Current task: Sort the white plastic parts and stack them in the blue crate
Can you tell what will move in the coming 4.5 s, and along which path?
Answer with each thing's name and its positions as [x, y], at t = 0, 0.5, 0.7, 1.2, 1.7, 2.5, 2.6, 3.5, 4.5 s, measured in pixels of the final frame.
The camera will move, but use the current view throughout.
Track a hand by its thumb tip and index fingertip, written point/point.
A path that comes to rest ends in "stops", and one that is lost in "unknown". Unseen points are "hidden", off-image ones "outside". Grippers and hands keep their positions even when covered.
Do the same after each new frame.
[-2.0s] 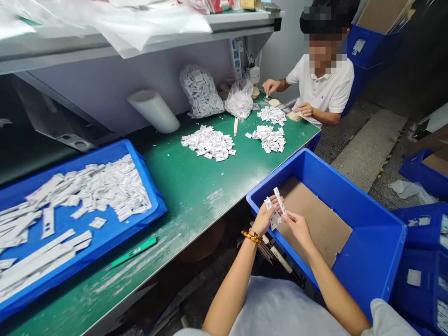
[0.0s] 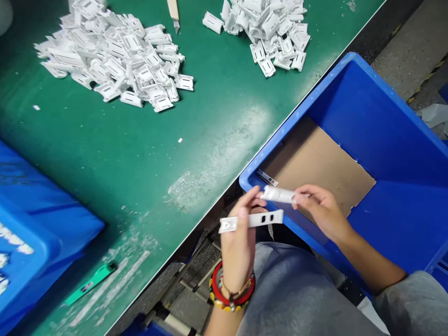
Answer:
white slotted plastic strip: [283, 195] [272, 170] [269, 173] [267, 176] [270, 177] hidden hidden hidden hidden
white slotted plastic strip: [251, 220] [230, 236] [234, 231] [253, 223] [272, 234] [170, 193] [169, 196] [157, 218] [157, 218]
left hand: [242, 205]/[253, 195] [227, 213]/[235, 225] [230, 209]/[234, 221] [248, 210]/[247, 205] [266, 227]/[262, 214] outside outside outside outside
right hand: [293, 195]/[289, 195] [279, 174]/[273, 174] [274, 179]/[269, 177] [273, 181]/[268, 178] [276, 241]/[271, 254] [179, 198]/[181, 188] [177, 199]/[178, 184] outside outside

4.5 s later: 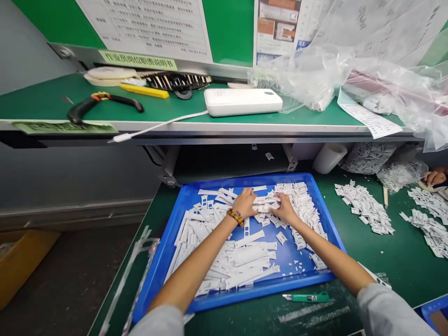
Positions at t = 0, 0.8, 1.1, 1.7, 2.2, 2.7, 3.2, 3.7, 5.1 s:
white slotted plastic strip: hidden [261, 221] [261, 220] [262, 225] [267, 232] [276, 241] [284, 228] [273, 218] [356, 256]
left hand: [258, 213]/[258, 205] [243, 224]/[244, 224] [241, 222]/[241, 221] [246, 234]/[243, 224] [272, 244]/[270, 257] [285, 260]/[281, 275] [270, 222]/[268, 224] [275, 220]/[273, 217] [243, 225]/[243, 222]
right hand: [274, 211]/[274, 201] [277, 223]/[272, 228] [277, 223]/[273, 225] [268, 235]/[271, 235] [275, 235]/[273, 231] [283, 244]/[277, 237] [290, 225]/[287, 235] [270, 232]/[269, 239] [356, 266]/[364, 247]

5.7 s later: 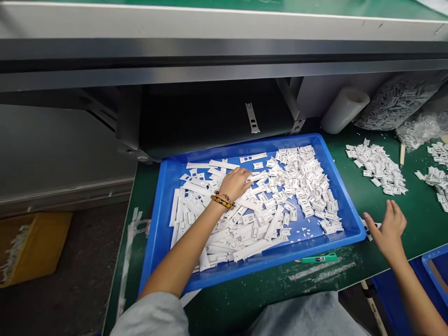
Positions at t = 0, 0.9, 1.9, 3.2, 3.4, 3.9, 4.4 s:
bunch of white slotted strips: hidden [252, 203] [293, 202] [283, 202] [294, 200] [289, 194] [279, 191]
left hand: [251, 181]/[252, 174] [257, 197]/[260, 212] [251, 163]/[254, 161] [274, 194]/[276, 205] [240, 168]/[244, 163] [233, 172]/[238, 177] [250, 186]/[250, 195]
right hand: [365, 214]/[384, 197] [260, 194]/[254, 180] [289, 189]/[289, 185] [286, 185]/[287, 193] [297, 182]/[294, 183] [283, 190]/[281, 190] [271, 195]/[274, 195]

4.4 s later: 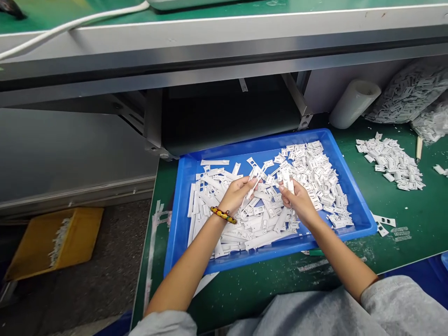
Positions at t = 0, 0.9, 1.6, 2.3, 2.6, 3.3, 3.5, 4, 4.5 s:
bunch of white slotted strips: [287, 182] [293, 194] [304, 191] [374, 205] [384, 214] stops
bunch of plain white strips: hidden [244, 196] [276, 225] [276, 221] [245, 193] [239, 183] [246, 185] [251, 186] [251, 186]
handful of white slotted strips: hidden hidden hidden hidden hidden [275, 197] [276, 198] [279, 206] [278, 198]
left hand: [259, 178]/[259, 187] [260, 193]/[256, 193] [280, 218]/[279, 215] [279, 226]/[286, 215] [253, 203]/[253, 198] [242, 187]/[243, 192] [253, 193]/[252, 193] [259, 202]/[258, 188] [254, 196]/[255, 190]
right hand: [279, 187]/[282, 187] [282, 201]/[286, 197] [292, 198]/[295, 195] [371, 207]/[376, 205] [374, 191]/[378, 177] [273, 200]/[270, 201] [275, 199]/[269, 201] [275, 215]/[267, 205] [275, 195]/[275, 204]

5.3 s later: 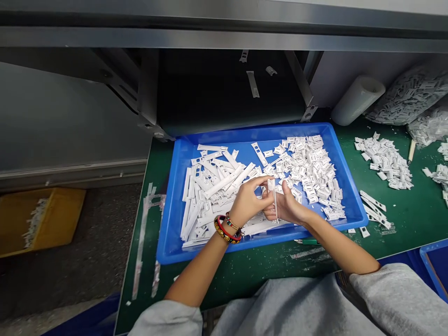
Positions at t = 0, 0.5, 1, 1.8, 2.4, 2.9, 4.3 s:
handful of white slotted strips: [272, 198] [289, 190] [275, 191] [270, 201] [303, 185] [285, 186] [411, 189]
left hand: [271, 194]/[276, 181] [253, 190]/[252, 192] [268, 190]/[269, 187] [263, 192]/[264, 185] [267, 200]/[267, 198] [268, 194]/[269, 204] [269, 210]/[261, 195]
right hand: [279, 175]/[269, 202] [287, 179]/[285, 189] [274, 186]/[278, 193] [266, 201]/[266, 202] [296, 176]/[301, 185] [291, 181]/[285, 182] [390, 188]/[387, 189]

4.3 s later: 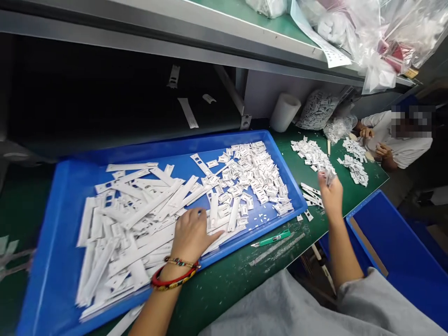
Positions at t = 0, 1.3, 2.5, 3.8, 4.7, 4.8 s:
handful of white slotted strips: [328, 175] [313, 197] stops
stack of plain white strips: hidden [164, 211] [172, 209] [167, 227] hidden hidden
bundle of white plastic strips: hidden hidden [226, 162] [220, 202] [273, 184] [273, 186]
left hand: [220, 226]/[211, 213] [170, 211]/[177, 209] [184, 208]/[183, 208] [156, 203]/[169, 217] [215, 178]/[219, 176] [214, 175]/[218, 177]
right hand: [315, 177]/[315, 179] [236, 218]/[233, 213] [231, 163]/[233, 169] [220, 214]/[218, 215] [269, 179]/[265, 190] [264, 182]/[267, 193]

